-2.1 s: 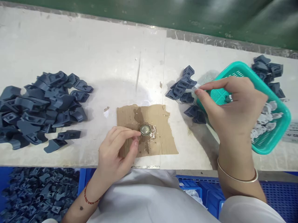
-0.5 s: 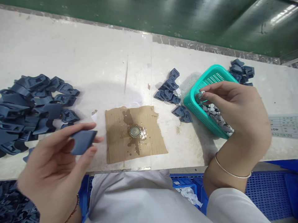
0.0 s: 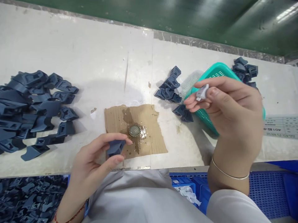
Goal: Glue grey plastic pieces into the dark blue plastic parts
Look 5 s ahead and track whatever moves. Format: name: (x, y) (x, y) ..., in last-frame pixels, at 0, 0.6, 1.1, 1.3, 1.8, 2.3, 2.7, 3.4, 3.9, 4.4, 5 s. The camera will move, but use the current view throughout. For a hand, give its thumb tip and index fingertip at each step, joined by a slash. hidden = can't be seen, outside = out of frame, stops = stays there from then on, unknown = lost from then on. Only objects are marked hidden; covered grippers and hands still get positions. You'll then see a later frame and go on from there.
dark blue plastic part: (116, 147) (115, 156) (117, 152) (119, 150) (119, 147) (116, 159) (124, 159) (126, 157) (126, 156) (131, 154) (129, 153)
small grey plastic piece: (202, 92) (145, 126) (132, 131) (131, 132) (138, 131) (139, 131) (132, 144) (127, 151) (128, 151) (131, 147) (133, 148)
left hand: (123, 147)/(125, 140) (125, 157)/(128, 152) (121, 153)/(126, 146) (120, 152)/(128, 151) (129, 151)/(128, 145) (128, 150)/(118, 164) (129, 147)/(122, 164) (129, 148)/(124, 161) (131, 146)/(123, 161) (133, 147)/(128, 157) (136, 148)/(130, 154)
right hand: (203, 90)/(196, 88) (144, 126)/(148, 130) (135, 133)/(136, 138) (134, 134)/(136, 139) (138, 128)/(140, 134) (138, 123)/(144, 131) (132, 143)/(141, 148) (127, 152)/(131, 155) (126, 153)/(132, 155) (129, 147)/(139, 152) (133, 149)/(140, 152)

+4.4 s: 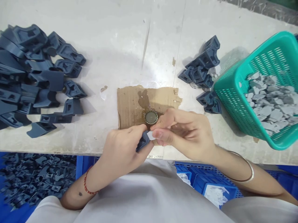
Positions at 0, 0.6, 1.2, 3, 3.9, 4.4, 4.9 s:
dark blue plastic part: (143, 141) (141, 140) (215, 57) stops
small grey plastic piece: (151, 135) (154, 136) (235, 48) stops
small grey plastic piece: hidden hidden hidden hidden hidden (227, 89) (191, 107)
left hand: (148, 134)/(142, 145) (151, 136)/(145, 142) (144, 136)/(142, 121) (128, 127)/(117, 116) (88, 114)/(68, 96) unknown
right hand: (150, 134)/(160, 142) (155, 138)/(162, 142) (257, 52)/(260, 54) unknown

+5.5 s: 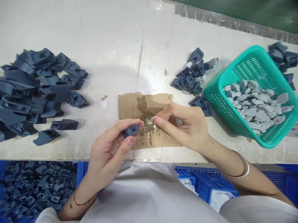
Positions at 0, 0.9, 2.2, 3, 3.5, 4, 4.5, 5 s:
dark blue plastic part: (132, 131) (136, 136) (143, 140) (142, 141) (140, 144) (138, 145) (138, 145) (142, 137)
small grey plastic piece: (152, 120) (148, 122) (158, 133) (152, 135) (150, 139) (148, 139) (147, 140) (156, 135)
left hand: (132, 137)/(142, 123) (140, 141)/(145, 132) (149, 140)/(147, 139) (149, 139)/(148, 140) (148, 141)/(147, 145) (148, 144)/(144, 147) (148, 145)/(145, 146) (148, 143)/(150, 130)
right hand: (153, 119)/(161, 127) (149, 120)/(160, 130) (152, 124)/(171, 135) (148, 129)/(162, 140) (147, 133)/(158, 142) (147, 138)/(155, 144) (146, 143)/(155, 147) (158, 137)/(156, 138)

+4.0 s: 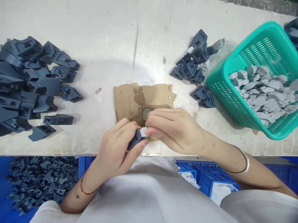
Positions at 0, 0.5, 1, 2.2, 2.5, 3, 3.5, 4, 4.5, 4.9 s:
dark blue plastic part: (136, 139) (135, 139) (140, 131) (212, 38) stops
small grey plastic piece: (144, 132) (143, 133) (153, 127) (213, 53) stops
dark blue plastic part: (59, 120) (59, 120) (59, 120) (59, 120) (59, 120) (59, 120) (43, 124) (113, 119) (119, 118) (120, 119)
small grey plastic piece: hidden hidden hidden hidden hidden hidden (228, 69) (227, 73) (152, 111) (148, 113)
left hand: (144, 137)/(141, 141) (145, 139)/(142, 140) (145, 136)/(146, 122) (126, 126)/(133, 116) (125, 126)/(134, 116) (72, 132)/(65, 114) (71, 130)/(33, 108) (117, 119)/(116, 115) (122, 120)/(124, 113) (122, 123)/(130, 114)
right hand: (142, 131)/(153, 137) (141, 136)/(152, 140) (154, 129)/(154, 131) (223, 53)/(215, 59) (275, 56)/(264, 50) (227, 74)/(221, 78) (229, 72)/(222, 75) (221, 76)/(229, 67) (151, 116)/(151, 113) (151, 116)/(146, 115)

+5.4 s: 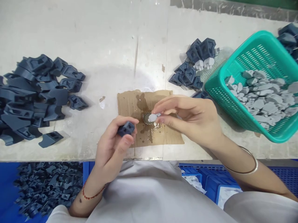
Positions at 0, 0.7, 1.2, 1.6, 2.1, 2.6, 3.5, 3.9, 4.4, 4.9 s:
dark blue plastic part: (126, 129) (137, 141) (137, 141) (137, 142) (143, 135) hidden hidden hidden hidden hidden
small grey plastic piece: (153, 117) (149, 134) (148, 134) (146, 136) (154, 129) hidden hidden hidden hidden hidden
bunch of blue parts with grey inserts: (193, 65) (193, 65) (193, 65) (193, 65) (193, 65) (193, 65) (190, 68) (179, 54) (155, 46) (153, 39)
left hand: (131, 134)/(137, 125) (146, 141)/(146, 142) (147, 140)/(146, 142) (147, 140)/(145, 143) (147, 134)/(145, 144) (183, 76)/(181, 39) (194, 80)/(209, 65) (179, 65)/(192, 54) (165, 56)/(165, 37) (152, 51)/(161, 29)
right hand: (154, 118)/(154, 118) (151, 136)/(152, 136) (150, 135)/(151, 138) (149, 138)/(151, 144) (157, 134)/(152, 132) (233, 68)/(227, 52) (237, 59)/(230, 45) (239, 59)/(229, 47) (235, 62)/(227, 49) (234, 62)/(224, 51)

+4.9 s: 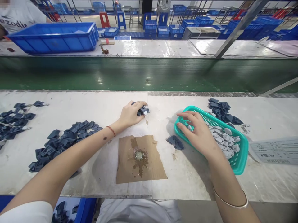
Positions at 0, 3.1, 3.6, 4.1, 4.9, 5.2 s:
small bunch of dark blue parts: (175, 142) (177, 146) (180, 149) (227, 118) (221, 123) (219, 125)
dark blue plastic part: (96, 145) (96, 145) (96, 145) (96, 145) (97, 146) (103, 152)
right hand: (178, 122)/(176, 116) (180, 144)/(171, 140) (186, 151)/(177, 141) (220, 114)/(225, 114) (193, 126)/(192, 120) (180, 130)/(176, 130)

